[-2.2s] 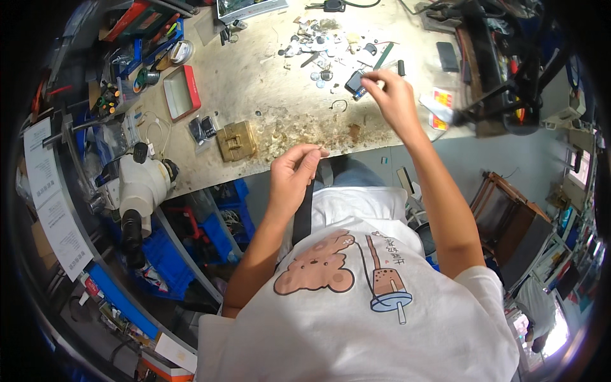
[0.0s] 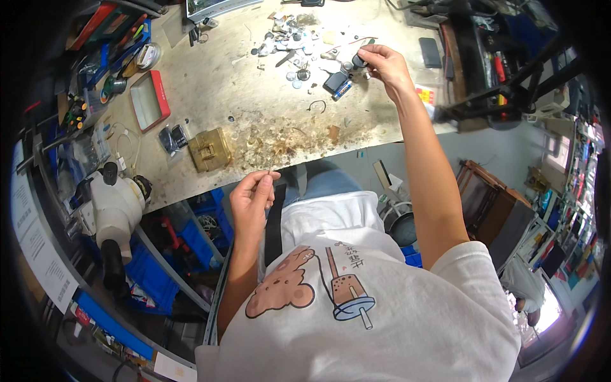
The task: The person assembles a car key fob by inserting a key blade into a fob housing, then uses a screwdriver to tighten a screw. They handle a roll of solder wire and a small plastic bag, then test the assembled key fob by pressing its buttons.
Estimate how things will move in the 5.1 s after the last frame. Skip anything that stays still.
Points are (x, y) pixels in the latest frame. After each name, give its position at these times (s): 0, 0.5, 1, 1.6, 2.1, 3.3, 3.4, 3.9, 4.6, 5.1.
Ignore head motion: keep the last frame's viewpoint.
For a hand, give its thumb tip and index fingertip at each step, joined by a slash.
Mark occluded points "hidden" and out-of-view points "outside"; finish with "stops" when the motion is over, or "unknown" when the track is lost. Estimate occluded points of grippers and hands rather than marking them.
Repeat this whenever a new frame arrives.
thin copper wire braid: (271, 166) (289, 152) (290, 150) (276, 155) (285, 140) (285, 155) (270, 158) (285, 156) (355, 188) (279, 95)
black-headed car key: (359, 61) (391, 81) (394, 66) stops
slim green-handled metal tool: (370, 42) (370, 42) (370, 42) (362, 55) (392, 113) hidden hidden (292, 203) (355, 239) hidden
left hand: (268, 175)/(276, 175) (275, 172)/(283, 172) (278, 170)/(285, 170) (272, 170)/(282, 169) (277, 158)/(286, 158) (266, 168)/(274, 162) (260, 168)/(269, 161) (261, 149)/(270, 148) (343, 196)/(351, 184) (257, 121)/(270, 121)
right hand: (358, 53)/(359, 53) (397, 78)/(395, 74) (384, 70)/(379, 69) (361, 51)/(370, 59) (389, 110)/(384, 103) (343, 47)/(350, 48) (346, 49)/(349, 52) (321, 135)/(313, 135) (366, 194)/(354, 190) (307, 83)/(310, 81)

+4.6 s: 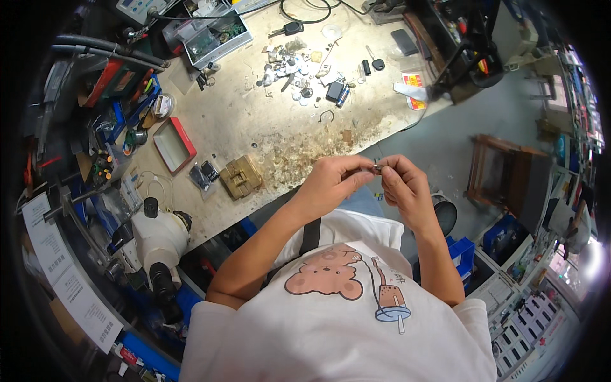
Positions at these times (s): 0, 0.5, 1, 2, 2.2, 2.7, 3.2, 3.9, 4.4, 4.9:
thin copper wire braid: (375, 168) (291, 111) (252, 132) (355, 141) (371, 148) (394, 166) (403, 149) (408, 155) (401, 168) (416, 145)
slim green-handled metal tool: (379, 169) hidden hidden (366, 155) (377, 153) (400, 168) (410, 140) (411, 146) (402, 177) (424, 137)
left hand: (367, 177)/(371, 166) (280, 131)/(290, 131) (257, 148)/(265, 146) (346, 140)/(345, 138) (364, 147)/(362, 145) (384, 154)/(384, 153) (396, 167)/(392, 163) (396, 172)/(396, 169) (395, 164)/(395, 158) (398, 169)/(399, 164)
right hand: (385, 168)/(376, 170) (310, 99)/(312, 97) (290, 97)/(290, 98) (372, 162)/(373, 154) (380, 161)/(380, 152) (404, 169)/(404, 160) (413, 149)/(414, 143) (415, 159)/(416, 151) (410, 174)/(411, 169) (425, 150)/(426, 144)

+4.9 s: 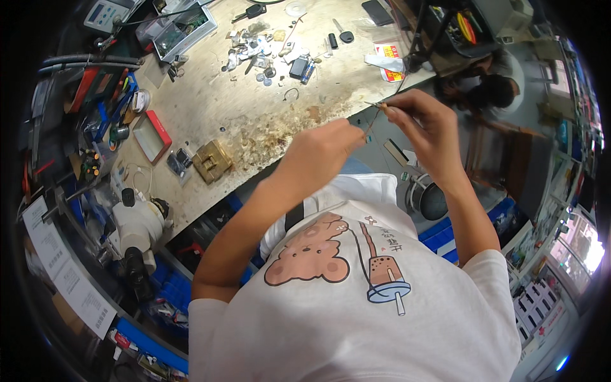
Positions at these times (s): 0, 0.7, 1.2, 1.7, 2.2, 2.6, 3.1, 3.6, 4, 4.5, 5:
thin copper wire braid: (375, 117) (371, 122) (368, 126) (367, 140) (382, 141) (384, 132) (377, 122) (385, 127) (378, 155) (388, 134) (389, 135)
slim green-handled metal tool: (385, 107) (379, 108) (373, 127) (372, 141) (386, 141) (391, 132) (383, 124) (391, 127) (385, 156) (393, 136) (394, 137)
left hand: (356, 144)/(357, 139) (355, 140)/(354, 135) (354, 129)/(353, 124) (360, 135)/(358, 131) (365, 137)/(363, 130) (365, 133)/(367, 125) (366, 141)/(366, 135) (367, 143)/(370, 136) (371, 150)/(366, 145) (370, 149)/(369, 146) (380, 150)/(383, 142)
right hand: (386, 121)/(386, 114) (381, 124)/(380, 117) (381, 130)/(383, 123) (381, 141)/(381, 132) (390, 142)/(387, 132) (391, 140)/(391, 130) (391, 131)/(391, 124) (397, 135)/(395, 129) (390, 163)/(389, 154) (397, 144)/(403, 138) (400, 148)/(402, 138)

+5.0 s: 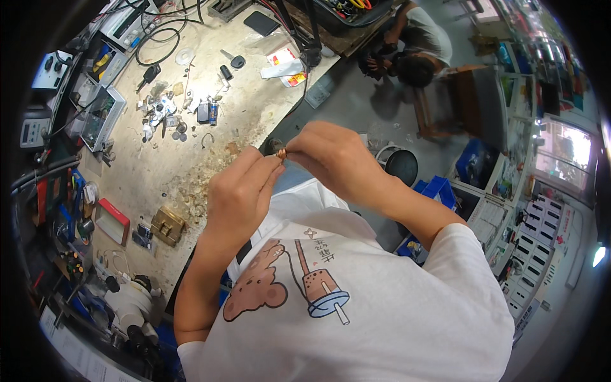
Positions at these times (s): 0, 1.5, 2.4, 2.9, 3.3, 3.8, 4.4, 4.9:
thin copper wire braid: (281, 154) (284, 179) (285, 167) (292, 159) (292, 176) (292, 169) (298, 163) (300, 159)
slim green-handled metal tool: (285, 154) (292, 180) (292, 167) (300, 159) (299, 174) (299, 168) (306, 162) (300, 148)
left hand: (280, 172)/(279, 163) (277, 166)/(273, 163) (281, 165)/(277, 163) (285, 170)/(288, 163) (284, 159)/(282, 152) (282, 158)/(282, 150) (285, 150)/(287, 142) (283, 158)/(279, 152)
right hand: (297, 161)/(294, 152) (297, 179)/(295, 171) (301, 168)/(302, 158) (310, 162)/(307, 154) (309, 172)/(306, 163) (308, 165)/(309, 158) (311, 161)/(311, 154) (313, 152)/(311, 147)

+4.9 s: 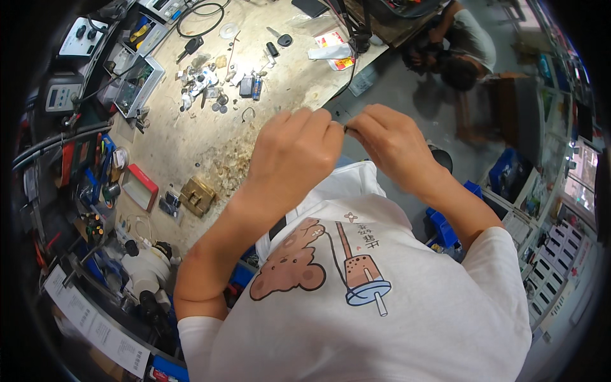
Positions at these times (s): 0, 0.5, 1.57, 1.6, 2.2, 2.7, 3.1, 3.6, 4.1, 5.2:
thin copper wire braid: (350, 141) (353, 137) (342, 114) (336, 117) (293, 111) (342, 84) (378, 81) (387, 83) (386, 90) (376, 85)
slim green-handled metal tool: (348, 131) (358, 138) (345, 119) (339, 121) (307, 111) (340, 90) (370, 84) (380, 90) (386, 94) (378, 89)
left hand: (330, 138)/(327, 132) (342, 131)/(347, 128) (321, 119)/(324, 114) (318, 121)/(321, 116) (287, 109)/(288, 101) (331, 82)/(336, 78) (358, 72)/(364, 70) (373, 78)/(372, 77) (380, 88)/(376, 82) (380, 89)/(375, 79)
right hand: (361, 137)/(360, 131) (363, 140)/(355, 139) (353, 112)/(344, 119) (346, 117)/(340, 123) (302, 116)/(305, 104) (360, 89)/(358, 76) (405, 75)/(406, 66) (405, 75)/(408, 63) (394, 69)/(394, 64) (387, 83)/(380, 84)

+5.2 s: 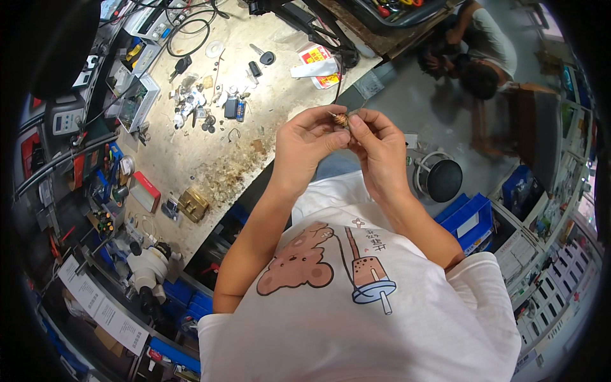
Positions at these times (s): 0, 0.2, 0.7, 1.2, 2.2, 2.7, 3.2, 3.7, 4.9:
thin copper wire braid: (341, 120) (342, 117) (301, 98) (265, 136) (384, 191) (391, 193) (322, 124) (154, 170) (145, 186)
slim green-handled metal tool: (344, 124) (344, 120) (300, 102) (263, 140) (381, 195) (389, 198) (323, 130) (157, 171) (146, 187)
red and yellow scissors: (411, 3) (411, 3) (411, 3) outside (376, 230) (402, 244) (425, 41) outside outside
left hand: (342, 126)/(342, 111) (343, 123)/(344, 109) (304, 102)/(306, 94) (256, 130)/(259, 122) (382, 200)/(384, 186) (391, 200)/(395, 188) (325, 126)/(339, 114) (159, 175)/(158, 161) (150, 190)/(148, 183)
right hand: (353, 118)/(349, 116) (353, 117)/(349, 118) (407, 42)/(405, 42) outside (350, 238)/(367, 222) (385, 233)/(394, 232) (427, 55)/(438, 40) outside (144, 188)/(150, 193)

